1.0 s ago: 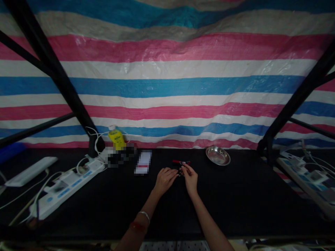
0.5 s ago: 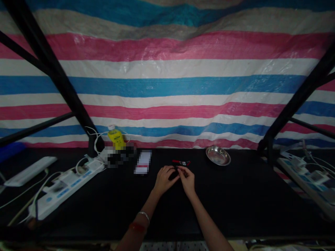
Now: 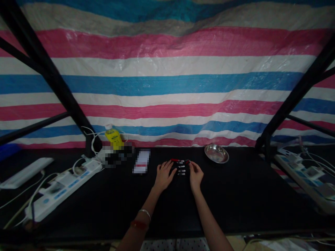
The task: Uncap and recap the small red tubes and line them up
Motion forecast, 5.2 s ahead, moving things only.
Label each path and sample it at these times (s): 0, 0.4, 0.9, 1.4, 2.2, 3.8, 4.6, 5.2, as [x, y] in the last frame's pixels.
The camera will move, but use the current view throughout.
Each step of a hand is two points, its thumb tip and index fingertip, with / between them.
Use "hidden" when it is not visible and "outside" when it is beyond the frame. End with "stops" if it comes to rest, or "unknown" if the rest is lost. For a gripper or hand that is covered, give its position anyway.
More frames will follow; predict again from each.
left hand: [175, 170]/[175, 163] [166, 165]/[168, 164] [165, 165]/[166, 163] [168, 168]/[172, 164] [175, 172]/[178, 165] [168, 166]/[172, 163] [166, 164]/[170, 162] [164, 165]/[167, 163]
right hand: [191, 163]/[191, 162] [191, 164]/[191, 162] [190, 163]/[189, 161] [186, 165]/[184, 163] [187, 164]/[185, 160] [186, 163]/[185, 162] [192, 165]/[188, 159] [192, 166]/[188, 164]

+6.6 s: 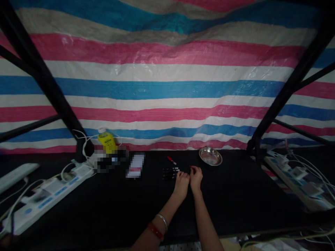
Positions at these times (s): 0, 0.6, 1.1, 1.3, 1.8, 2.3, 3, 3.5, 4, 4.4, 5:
small red tube: [172, 160] [172, 160] [172, 160] [172, 160] [172, 160] [172, 160] [172, 160] [171, 160] [170, 160] [170, 162] [184, 172]
left hand: [187, 178]/[190, 179] [184, 179]/[191, 172] [181, 175]/[185, 171] [180, 174]/[180, 172] [177, 172]/[176, 171] [176, 172]/[175, 170] [178, 172]/[179, 172] [175, 165]/[176, 160] [170, 158]/[170, 159] [168, 162]/[168, 159] [180, 175]/[182, 170]
right hand: [192, 168]/[190, 167] [191, 165]/[191, 164] [184, 167]/[183, 164] [185, 168]/[184, 166] [181, 171]/[179, 170] [180, 172]/[178, 171] [180, 173]/[179, 171] [187, 166]/[186, 163] [193, 163]/[193, 161] [192, 166]/[192, 164] [193, 167]/[192, 166]

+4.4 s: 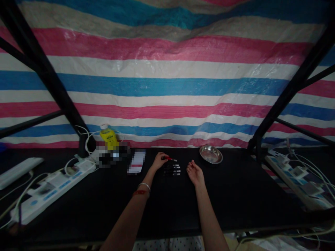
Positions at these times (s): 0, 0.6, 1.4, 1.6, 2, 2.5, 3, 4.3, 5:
small red tube: [170, 159] [184, 169] [183, 172] [182, 173] [178, 170] [178, 170] [178, 171] [173, 164] [177, 159]
small black tube: [173, 174] hidden hidden hidden hidden hidden hidden [174, 174] [177, 168]
left hand: [168, 159]/[169, 157] [180, 172]/[182, 167] [180, 176]/[183, 171] [182, 176]/[184, 172] [176, 172]/[179, 170] [180, 177]/[179, 169] [177, 175]/[177, 174] [177, 178]/[173, 161] [182, 171]/[178, 157]
right hand: [192, 163]/[193, 162] [193, 165]/[193, 164] [189, 164]/[187, 165] [188, 165]/[185, 164] [182, 164]/[185, 160] [179, 162]/[180, 157] [182, 160]/[182, 159] [178, 164]/[174, 162] [185, 156]/[181, 154]

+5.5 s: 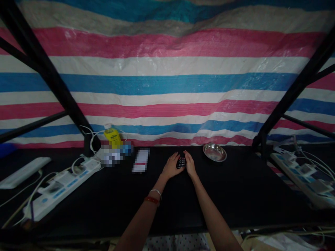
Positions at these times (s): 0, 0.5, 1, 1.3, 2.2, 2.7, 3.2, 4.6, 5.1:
small red tube: [180, 158] [180, 158] [180, 157] [179, 156] [180, 156] [180, 156] [180, 159] [191, 154] [181, 157]
left hand: [184, 168]/[181, 155] [182, 163]/[181, 155] [181, 161]/[181, 154] [180, 160]/[179, 153] [180, 161]/[179, 154] [180, 161]/[179, 154] [179, 162]/[179, 157] [177, 160]/[175, 151] [178, 161]/[177, 153]
right hand: [187, 154]/[183, 152] [187, 159]/[188, 154] [187, 157]/[189, 153] [191, 158]/[191, 152] unknown

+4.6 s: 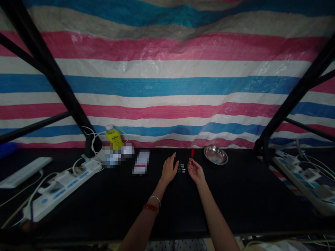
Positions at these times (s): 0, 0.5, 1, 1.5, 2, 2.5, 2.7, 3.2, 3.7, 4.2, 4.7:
small red tube: [192, 156] [182, 159] [180, 163] [179, 163] [172, 167] [167, 169] [164, 159] [176, 158] stops
left hand: [178, 162]/[176, 153] [179, 163]/[178, 155] [175, 161]/[176, 158] [180, 168]/[181, 165] [172, 165]/[172, 164] [165, 169]/[165, 168] [163, 160]/[163, 160] [174, 157]/[174, 157] [182, 168]/[178, 157] [182, 173]/[180, 162] [181, 174]/[180, 164]

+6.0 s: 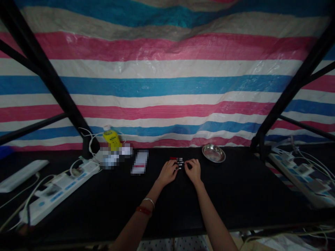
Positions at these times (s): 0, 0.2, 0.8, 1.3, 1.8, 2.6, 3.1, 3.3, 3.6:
left hand: [178, 170]/[179, 168] [177, 170]/[179, 168] [175, 166]/[176, 165] [176, 166]/[177, 161] [174, 165]/[177, 156] [179, 169]/[180, 165] [177, 169]/[178, 166] stops
right hand: [186, 163]/[185, 163] [181, 167]/[181, 167] [181, 170]/[180, 169] [186, 166]/[186, 166] [183, 168]/[183, 167] [184, 167]/[182, 165] [189, 164]/[188, 161] [189, 163]/[190, 161] [193, 163]/[192, 162]

